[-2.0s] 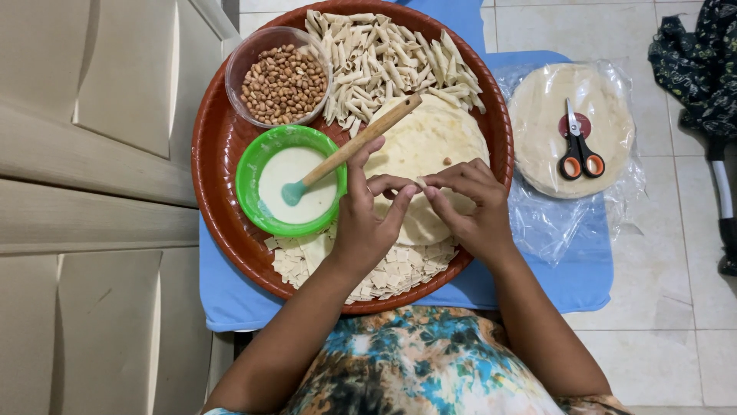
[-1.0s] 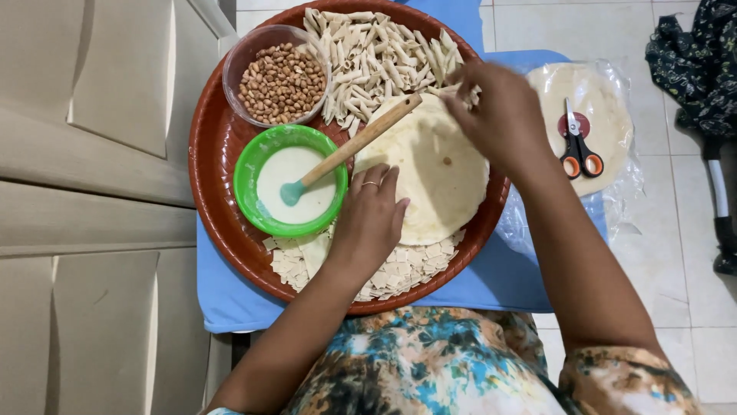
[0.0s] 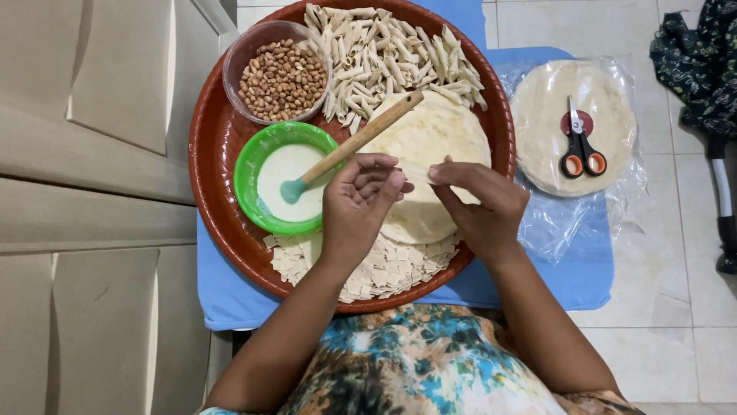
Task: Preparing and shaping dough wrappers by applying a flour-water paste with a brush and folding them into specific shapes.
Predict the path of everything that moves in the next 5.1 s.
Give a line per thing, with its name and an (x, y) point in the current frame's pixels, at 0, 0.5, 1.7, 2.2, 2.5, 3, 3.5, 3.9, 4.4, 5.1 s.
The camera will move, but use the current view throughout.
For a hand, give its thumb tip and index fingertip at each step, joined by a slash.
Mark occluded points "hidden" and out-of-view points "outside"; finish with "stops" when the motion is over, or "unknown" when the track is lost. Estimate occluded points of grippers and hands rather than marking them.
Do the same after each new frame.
wooden-handled teal silicone brush: (351, 145) (351, 145) (335, 124) (386, 138) (396, 138) (395, 134) (393, 134) (363, 141) (351, 146) (351, 146)
small square dough wrapper: (415, 172) (415, 173) (244, 182) (253, 174) (263, 174) (275, 184) (272, 185) (256, 160) (256, 163) (423, 172)
left hand: (402, 176)/(394, 165) (403, 181)/(386, 167) (247, 185)/(206, 171) (243, 178)/(243, 161) (250, 182)/(260, 163) (263, 191)/(277, 174) (261, 190)/(278, 172) (241, 167)/(226, 154) (247, 167)/(243, 174) (420, 180)/(414, 171)
right hand: (428, 177)/(430, 174) (425, 182)/(439, 161) (335, 138)/(351, 106) (394, 126)/(397, 107) (423, 124)/(422, 107) (426, 120)/(426, 107) (423, 122)/(422, 108) (370, 138)/(372, 114) (461, 166)/(453, 150) (446, 163)/(453, 161)

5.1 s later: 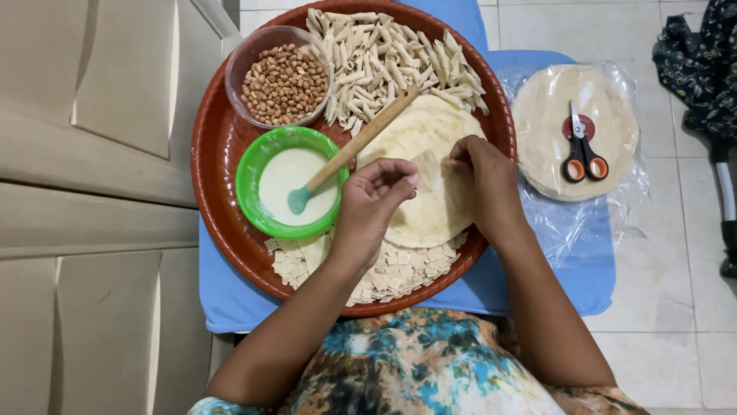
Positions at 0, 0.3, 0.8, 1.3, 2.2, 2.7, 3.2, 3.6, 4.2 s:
small square dough wrapper: (423, 172) (416, 175) (406, 179) (398, 179) (403, 172) (401, 173) (404, 176) (404, 180) (414, 183)
left hand: (419, 179)/(413, 170) (409, 184)/(406, 174) (402, 186)/(394, 169) (398, 191)/(403, 169) (402, 182)/(393, 167) (400, 182)/(386, 162) (404, 187)/(390, 160) (412, 188)/(386, 155) (407, 187)/(384, 153)
right hand: (446, 163)/(453, 161) (445, 161)/(449, 161) (445, 163)/(440, 167) (445, 161)/(445, 156) (417, 183)/(414, 182) (415, 185)/(410, 177) (420, 179)/(412, 177) (424, 177)/(411, 177) (420, 187)/(418, 183)

